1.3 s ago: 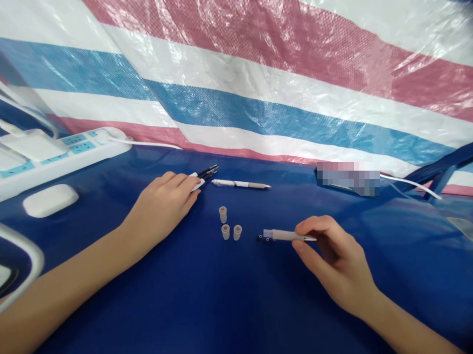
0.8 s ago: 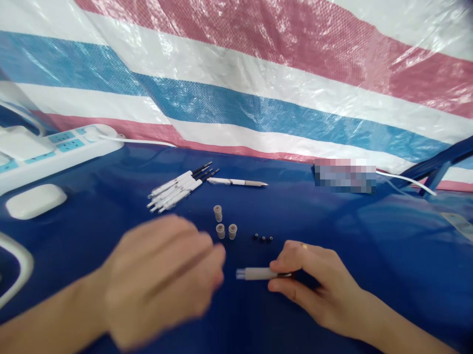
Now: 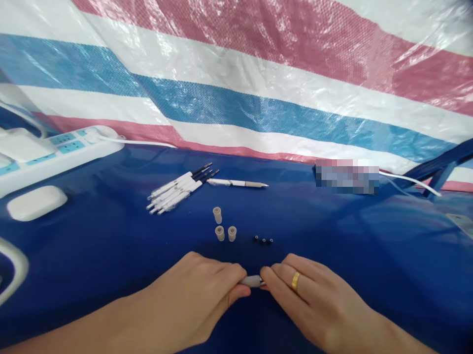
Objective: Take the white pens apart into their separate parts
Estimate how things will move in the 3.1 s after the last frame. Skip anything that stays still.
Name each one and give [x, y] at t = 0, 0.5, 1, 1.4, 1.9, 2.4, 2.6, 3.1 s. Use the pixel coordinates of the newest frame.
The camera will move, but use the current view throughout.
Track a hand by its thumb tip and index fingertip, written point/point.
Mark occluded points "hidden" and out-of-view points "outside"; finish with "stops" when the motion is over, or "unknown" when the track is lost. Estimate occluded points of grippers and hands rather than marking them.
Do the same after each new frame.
grey pen grip section: [250, 281] [250, 272] [254, 292] [251, 338] [251, 302] [229, 353] [194, 305] [198, 233]
small metal pen tip cone: [263, 282] [266, 272] [267, 292] [267, 297] [266, 303] [277, 251] [280, 242] hidden
left hand: [244, 284]/[236, 295] [244, 280]/[239, 283] [248, 280]/[244, 311] [259, 327]/outside [250, 295]/[237, 341] outside [191, 328]/[196, 329] [202, 241]/[204, 246]
right hand: [283, 288]/[265, 286] [267, 278]/[259, 277] [278, 295]/[256, 290] [268, 331]/[254, 309] [271, 307]/[255, 301] [283, 264]/[272, 256] [280, 244]/[284, 251] [279, 247]/[295, 259]

